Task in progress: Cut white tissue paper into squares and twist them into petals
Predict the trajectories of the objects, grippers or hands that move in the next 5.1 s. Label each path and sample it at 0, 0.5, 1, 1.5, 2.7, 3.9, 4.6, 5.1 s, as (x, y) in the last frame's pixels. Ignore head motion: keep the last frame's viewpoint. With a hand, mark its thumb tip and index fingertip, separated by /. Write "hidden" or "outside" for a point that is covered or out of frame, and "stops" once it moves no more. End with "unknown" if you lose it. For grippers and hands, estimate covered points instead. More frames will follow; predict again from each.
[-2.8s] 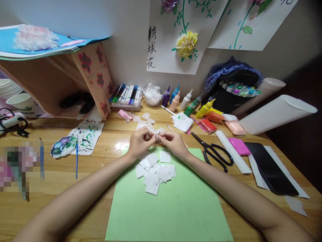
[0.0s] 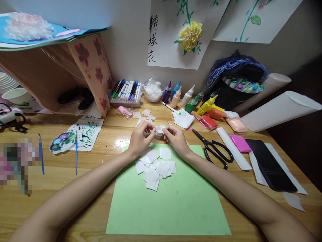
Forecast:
left hand: (155, 130)/(154, 132) (156, 132)/(153, 136) (158, 134)/(155, 139) (154, 130)/(152, 135) (159, 134)/(155, 135) (155, 132)/(154, 133) (156, 133)/(156, 134) (157, 133)/(156, 135)
right hand: (162, 128)/(164, 135) (160, 134)/(159, 136) (161, 131)/(163, 136) (165, 127)/(167, 133) (161, 130)/(158, 135) (159, 131)/(156, 134) (157, 133)/(155, 133) (157, 134)/(155, 135)

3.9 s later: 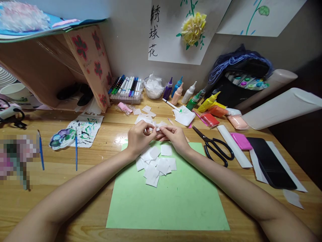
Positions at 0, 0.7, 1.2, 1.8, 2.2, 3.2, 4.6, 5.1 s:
white tissue paper square: (166, 150) (166, 150) (166, 150) (166, 150) (166, 150) (166, 150) (163, 138) (161, 137)
left hand: (156, 129)/(154, 130) (157, 130)/(157, 131) (157, 130)/(156, 132) (160, 133)/(158, 132) (153, 126)/(151, 131) (141, 119)/(137, 113) (158, 138)/(159, 142) (159, 137)/(159, 142)
right hand: (159, 128)/(157, 131) (158, 129)/(155, 130) (157, 130)/(156, 132) (158, 130)/(159, 133) (160, 129)/(162, 134) (166, 132)/(170, 130) (168, 137)/(166, 139) (164, 139)/(163, 144)

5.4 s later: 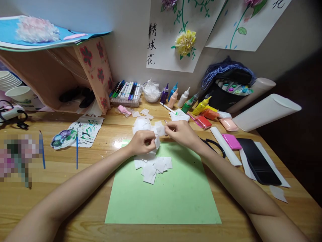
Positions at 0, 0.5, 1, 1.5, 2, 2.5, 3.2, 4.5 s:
white tissue paper square: (157, 142) (157, 133) (155, 133) (155, 134) (155, 134) (155, 134) (156, 132) (156, 129)
left hand: (154, 142)/(150, 145) (156, 136)/(153, 137) (154, 132)/(154, 133) (154, 132)/(154, 134) (154, 132)/(154, 134) (154, 132)/(154, 134) (155, 132)/(155, 131) (145, 125)/(144, 127)
right hand: (166, 129)/(167, 137) (158, 128)/(162, 135) (156, 131)/(155, 136) (155, 134)/(155, 136) (155, 134)/(154, 136) (155, 134)/(155, 136) (156, 132)/(157, 134) (160, 131)/(163, 132)

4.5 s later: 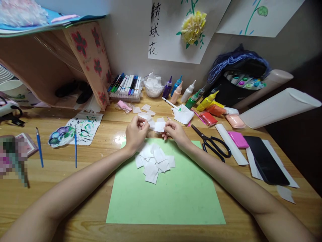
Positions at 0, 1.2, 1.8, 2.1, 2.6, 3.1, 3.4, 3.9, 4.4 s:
left hand: (147, 122)/(145, 124) (157, 131)/(155, 134) (158, 131)/(158, 132) (157, 131)/(156, 133) (157, 131)/(156, 132) (155, 130)/(153, 132) (156, 131)/(154, 132) (154, 131)/(153, 131) (149, 124)/(148, 125)
right hand: (162, 129)/(165, 129) (158, 131)/(158, 133) (158, 131)/(159, 134) (158, 131)/(159, 133) (158, 132)/(160, 134) (158, 130)/(161, 133) (158, 129)/(160, 132) (159, 128)/(163, 131) (165, 125)/(167, 127)

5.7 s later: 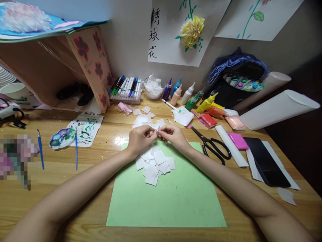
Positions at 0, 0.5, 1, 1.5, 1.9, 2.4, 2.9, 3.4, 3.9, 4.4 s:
right hand: (157, 132)/(157, 134) (157, 132)/(158, 136) (157, 132)/(158, 135) (157, 132)/(158, 135) (159, 131)/(159, 134) (158, 132)/(158, 136) (160, 129)/(162, 127) (159, 129)/(159, 135) (160, 128)/(163, 140) (159, 132)/(158, 138)

